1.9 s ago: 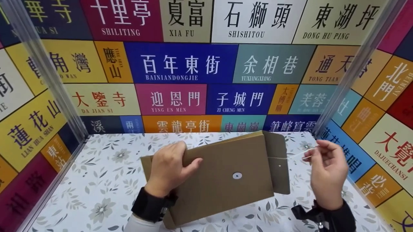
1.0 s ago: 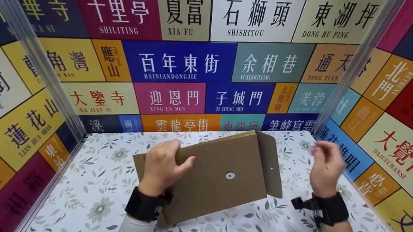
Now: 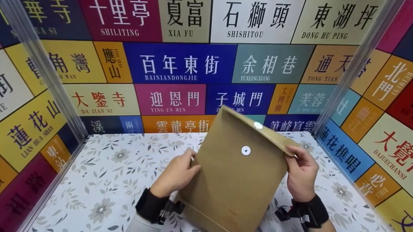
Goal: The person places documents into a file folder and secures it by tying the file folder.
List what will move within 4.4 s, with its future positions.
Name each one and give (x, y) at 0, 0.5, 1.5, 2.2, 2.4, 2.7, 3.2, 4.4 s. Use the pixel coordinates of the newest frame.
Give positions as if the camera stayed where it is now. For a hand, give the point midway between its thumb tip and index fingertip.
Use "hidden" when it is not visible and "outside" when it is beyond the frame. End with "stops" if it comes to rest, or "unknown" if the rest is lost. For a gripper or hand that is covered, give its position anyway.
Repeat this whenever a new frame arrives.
brown string-tie file folder: (234, 173) (222, 194) (216, 200) (235, 185) (236, 191) (235, 196) (233, 200) (233, 201)
left hand: (203, 158) (197, 145) (200, 151) (192, 163) (194, 178) (195, 193) (192, 214) (204, 218)
right hand: (290, 146) (260, 162) (252, 167) (254, 173) (253, 179) (258, 180) (252, 184) (226, 190)

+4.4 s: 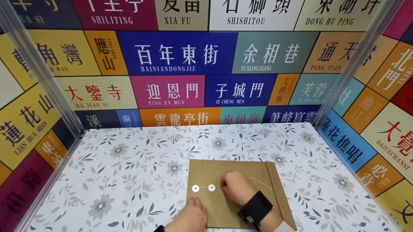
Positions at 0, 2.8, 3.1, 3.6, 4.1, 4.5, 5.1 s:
right hand: (227, 184) (214, 173) (205, 176) (193, 177) (217, 162) (241, 184) (240, 187)

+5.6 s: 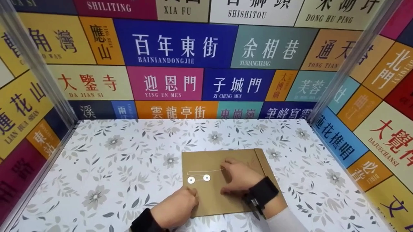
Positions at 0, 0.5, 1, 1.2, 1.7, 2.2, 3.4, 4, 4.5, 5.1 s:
left hand: (194, 207) (193, 205) (194, 183) (195, 173) (188, 170) (189, 173) (184, 191) (194, 198) (215, 201) (225, 201)
right hand: (224, 171) (204, 156) (207, 159) (210, 159) (209, 159) (209, 160) (209, 161) (209, 161) (208, 164) (206, 164)

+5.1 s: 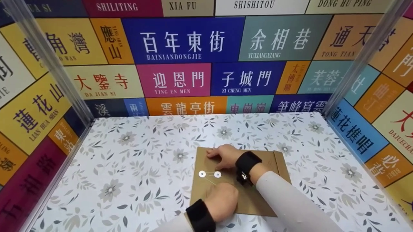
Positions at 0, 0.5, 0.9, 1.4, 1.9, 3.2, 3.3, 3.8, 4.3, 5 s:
right hand: (216, 159) (215, 160) (217, 158) (226, 184) (229, 186) (236, 184) (237, 181) (239, 182) (241, 173) (212, 165)

